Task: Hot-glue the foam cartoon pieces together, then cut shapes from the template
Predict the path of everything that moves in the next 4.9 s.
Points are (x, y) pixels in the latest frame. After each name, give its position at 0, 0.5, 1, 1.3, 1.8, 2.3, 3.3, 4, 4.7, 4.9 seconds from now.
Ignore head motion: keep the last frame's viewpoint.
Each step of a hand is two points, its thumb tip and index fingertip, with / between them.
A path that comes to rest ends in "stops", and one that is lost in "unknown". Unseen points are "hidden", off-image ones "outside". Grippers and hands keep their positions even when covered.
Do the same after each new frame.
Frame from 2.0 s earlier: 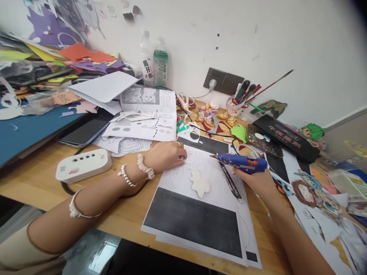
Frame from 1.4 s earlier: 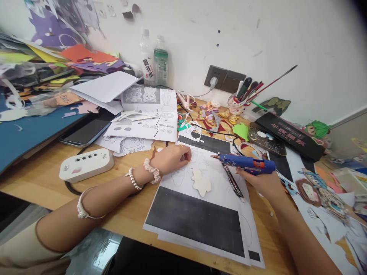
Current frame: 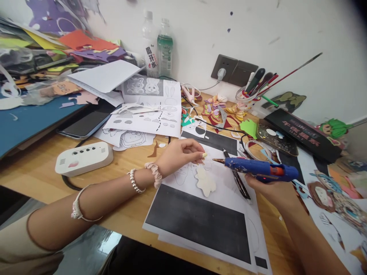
blue hot glue gun: (260, 169) (260, 169) (260, 168) (262, 168) (260, 168) (260, 168) (259, 167) (262, 161) (261, 161) (265, 162)
right hand: (246, 173)/(255, 178) (247, 175)/(258, 180) (244, 171)/(254, 175) (245, 172)/(251, 172) (244, 171)/(251, 170) unknown

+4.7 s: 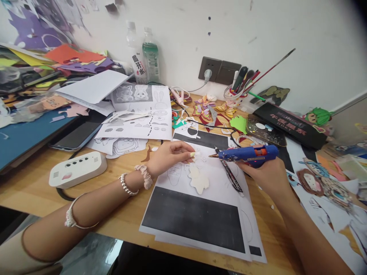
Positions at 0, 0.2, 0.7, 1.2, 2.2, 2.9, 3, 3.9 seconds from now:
blue hot glue gun: (249, 154) (252, 155) (257, 154) (262, 149) (263, 148) (261, 154) (263, 153) (269, 151)
right hand: (238, 160)/(244, 157) (241, 161)/(247, 165) (243, 158)/(254, 168) (247, 157)/(256, 167) (245, 155)/(253, 165) (243, 160)/(247, 154) (245, 160)/(250, 154) (247, 157)/(253, 152)

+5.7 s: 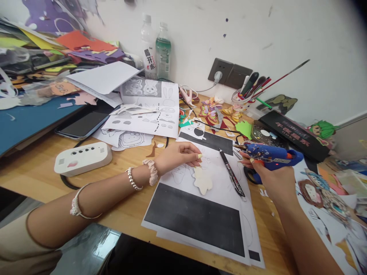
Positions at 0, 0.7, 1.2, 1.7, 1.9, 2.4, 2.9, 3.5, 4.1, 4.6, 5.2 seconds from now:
blue hot glue gun: (272, 155) (247, 164) (245, 163) (254, 162) (260, 164) (257, 168) (254, 170) (254, 173) (252, 174) (257, 169) (254, 166)
left hand: (201, 156)/(200, 156) (197, 151)/(196, 152) (198, 151)/(197, 152) (199, 153)/(198, 154) (202, 159)/(202, 158) (203, 162)/(203, 162) (204, 162)/(203, 163) (203, 163)/(203, 163) (203, 162)/(202, 162) (202, 159)/(202, 160) (194, 154)/(194, 155)
right hand: (251, 159)/(247, 157) (248, 165)/(245, 159) (247, 166)/(246, 157) (247, 163)/(249, 157) (246, 163)/(249, 159) (242, 167)/(246, 159) (244, 166)/(246, 157) (246, 166)/(247, 158) (245, 166)/(245, 159) (245, 165)/(249, 158) (241, 165)/(246, 159)

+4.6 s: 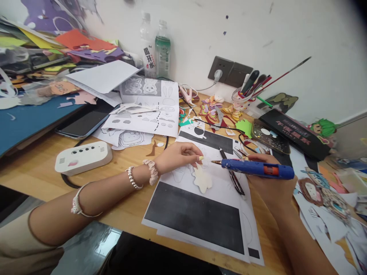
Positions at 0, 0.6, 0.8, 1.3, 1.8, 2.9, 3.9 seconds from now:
blue hot glue gun: (257, 168) (254, 164) (254, 164) (254, 165) (254, 164) (270, 158) (285, 157)
left hand: (202, 158)/(202, 158) (194, 153)/(194, 154) (195, 142)/(198, 149) (200, 144)/(205, 146) (197, 142)/(200, 146) (191, 149)/(194, 149) (191, 150)/(194, 149)
right hand: (244, 164)/(248, 157) (241, 163)/(246, 158) (242, 163)/(246, 157) (241, 163)/(247, 159) (243, 162)/(247, 158) (252, 159)/(261, 161) (257, 160)/(263, 155)

